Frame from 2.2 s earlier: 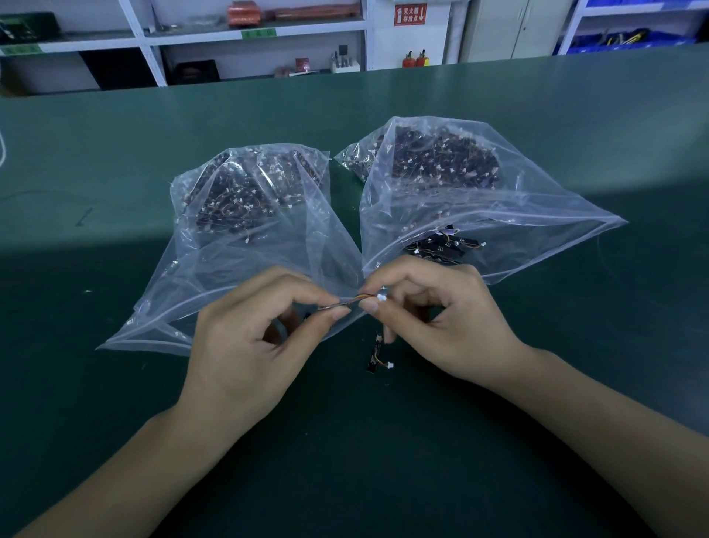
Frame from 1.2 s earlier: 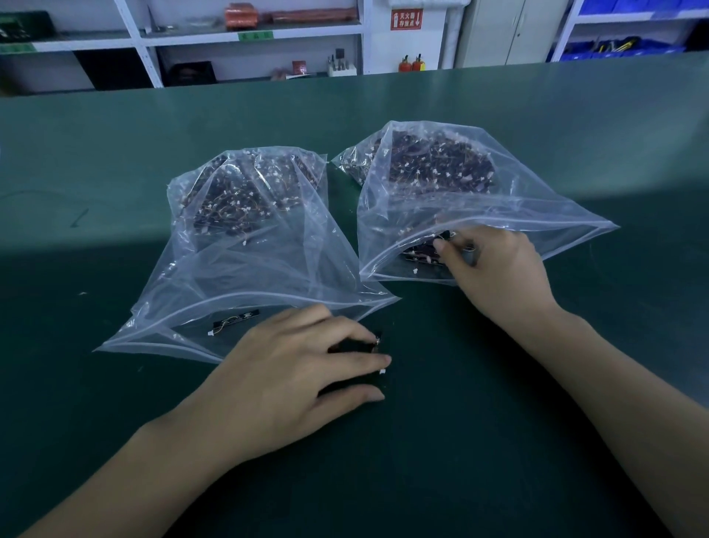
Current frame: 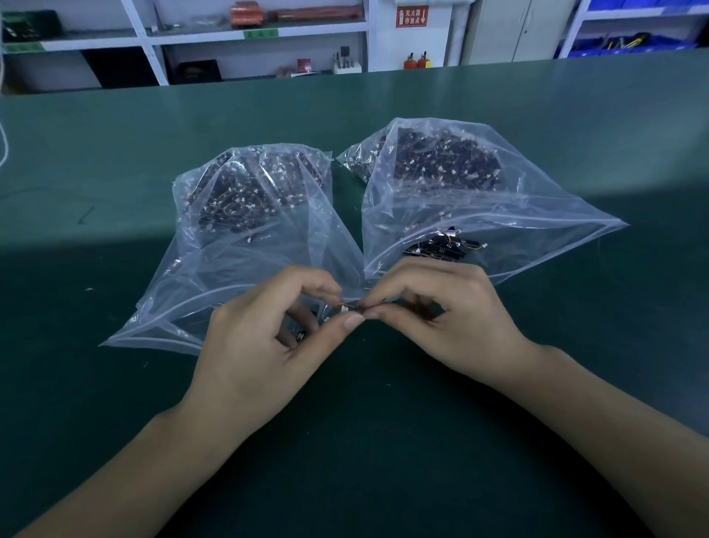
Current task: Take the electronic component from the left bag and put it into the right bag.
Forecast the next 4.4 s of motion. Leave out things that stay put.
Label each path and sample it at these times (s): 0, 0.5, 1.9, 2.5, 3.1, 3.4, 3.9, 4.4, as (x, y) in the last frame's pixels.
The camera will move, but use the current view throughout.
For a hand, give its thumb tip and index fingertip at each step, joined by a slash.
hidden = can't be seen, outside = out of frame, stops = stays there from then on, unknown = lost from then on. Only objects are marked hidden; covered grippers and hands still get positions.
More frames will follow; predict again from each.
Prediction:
small black circuit board with wire: (354, 308) (357, 298) (356, 302) (412, 258) hidden hidden hidden hidden
small black circuit board with wire: hidden hidden hidden hidden (300, 321) (309, 325) (341, 323) (349, 304)
left hand: (352, 317)/(333, 296) (339, 304)/(337, 295) (336, 307)/(337, 309) (310, 281)/(275, 337) (327, 325)/(301, 327) (316, 328)/(302, 330) (354, 320)/(328, 327) (332, 303)/(332, 314)
right hand: (370, 305)/(370, 303) (371, 300)/(375, 294) (369, 303)/(374, 301) (427, 260)/(422, 256) (443, 242)/(455, 260) (435, 260)/(439, 264) (364, 307)/(358, 316) (376, 291)/(376, 301)

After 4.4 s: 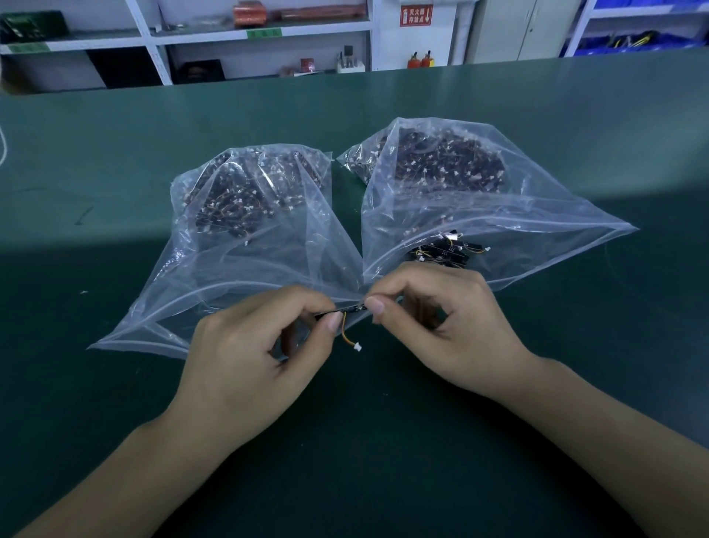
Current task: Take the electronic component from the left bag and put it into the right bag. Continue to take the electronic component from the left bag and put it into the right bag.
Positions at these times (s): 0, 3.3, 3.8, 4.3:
right hand: (373, 298)/(373, 308) (421, 258)/(412, 266) (420, 260)/(404, 257) (420, 262)/(404, 261)

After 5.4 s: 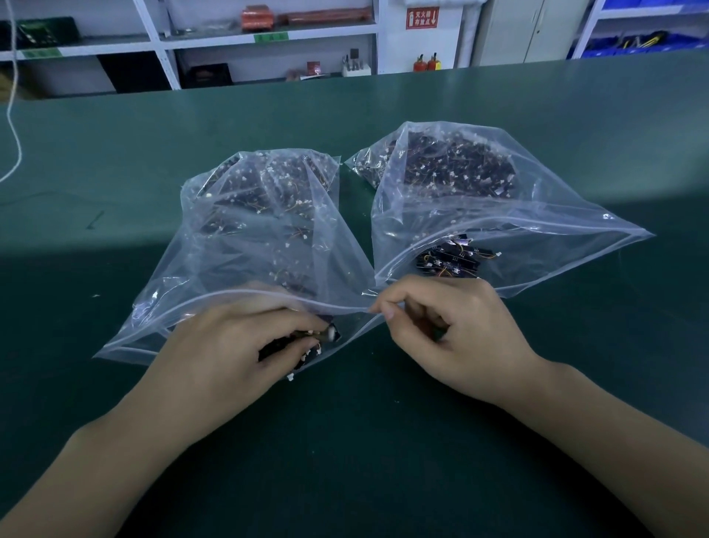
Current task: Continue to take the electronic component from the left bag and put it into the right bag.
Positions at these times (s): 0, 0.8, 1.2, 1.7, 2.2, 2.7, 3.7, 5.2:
small black circuit board with wire: hidden (338, 317) (343, 334) (354, 326) (353, 326) (353, 331) (416, 266) hidden
left hand: (308, 341)/(323, 324) (329, 326)/(326, 314) (340, 337)/(344, 313) unknown
right hand: (391, 304)/(384, 313) (376, 329)/(366, 303) (361, 337)/(358, 315) (379, 314)/(379, 316) (372, 311)/(376, 308) (372, 312)/(375, 315) (436, 258)/(437, 261) unknown

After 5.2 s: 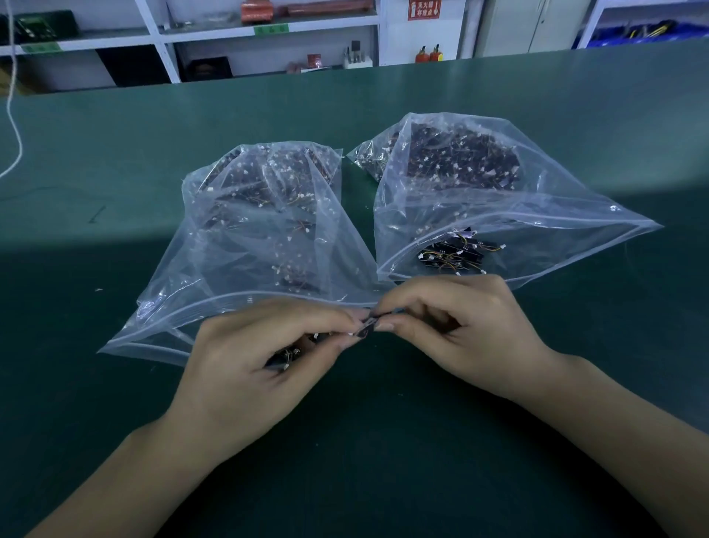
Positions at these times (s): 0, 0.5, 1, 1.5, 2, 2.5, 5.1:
small black circuit board with wire: hidden (365, 325) (360, 328) (361, 333) (449, 250) hidden hidden

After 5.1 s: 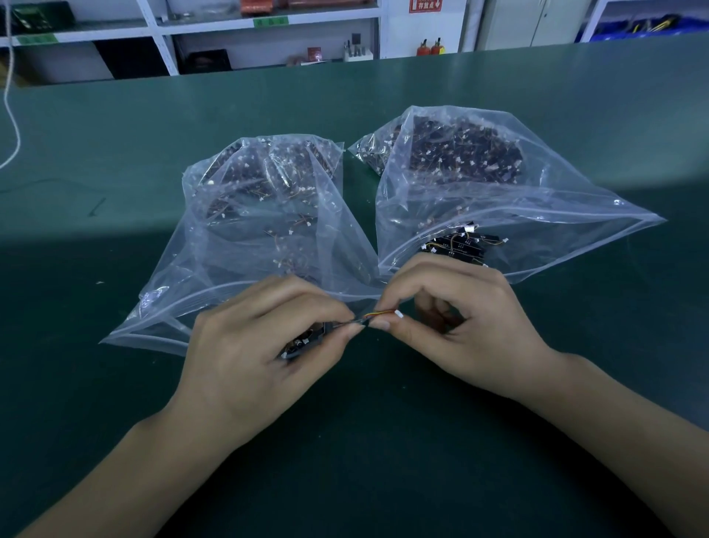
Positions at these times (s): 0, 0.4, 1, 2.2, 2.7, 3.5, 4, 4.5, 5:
small black circuit board with wire: (366, 318) (367, 320) (446, 241) hidden hidden hidden hidden hidden hidden
small black circuit board with wire: hidden hidden hidden (333, 303) (346, 308) (366, 315) (368, 316) (418, 257) hidden
right hand: (379, 315)/(384, 315) (379, 319)/(386, 317) (453, 236)/(453, 238) (450, 266)/(444, 273) (375, 315)/(371, 289) (385, 300)/(384, 297) (384, 307)/(385, 305) (436, 254)/(428, 250) (462, 238)/(456, 249)

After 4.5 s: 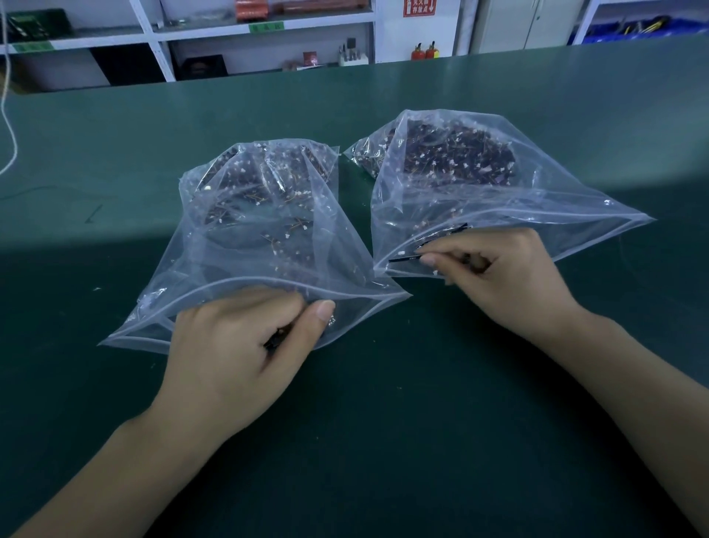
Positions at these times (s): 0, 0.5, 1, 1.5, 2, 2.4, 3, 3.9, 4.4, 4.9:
small black circuit board with wire: hidden hidden hidden (342, 310) (360, 321) (366, 317) (358, 318) (358, 318) (378, 299) (454, 238)
tangled pair of wired circuit boards: hidden hidden hidden (353, 323) (371, 343) (366, 348) (366, 361) stops
left hand: (311, 295)/(275, 343) (326, 326)/(311, 317) (319, 321)/(308, 324) (334, 317)/(326, 308) (339, 319)/(346, 306) (333, 316)/(347, 304) (329, 311)/(338, 284) (345, 324)/(342, 284) (351, 333)/(351, 289) (351, 333)/(353, 331)
right hand: (430, 255)/(422, 251) (456, 240)/(450, 250) (446, 243)/(434, 242) (402, 291)/(393, 286) (374, 318)/(369, 310) (378, 320)/(359, 308) (378, 304)/(380, 302) (380, 310)/(381, 309) (398, 290)/(399, 290) (466, 236)/(461, 234)

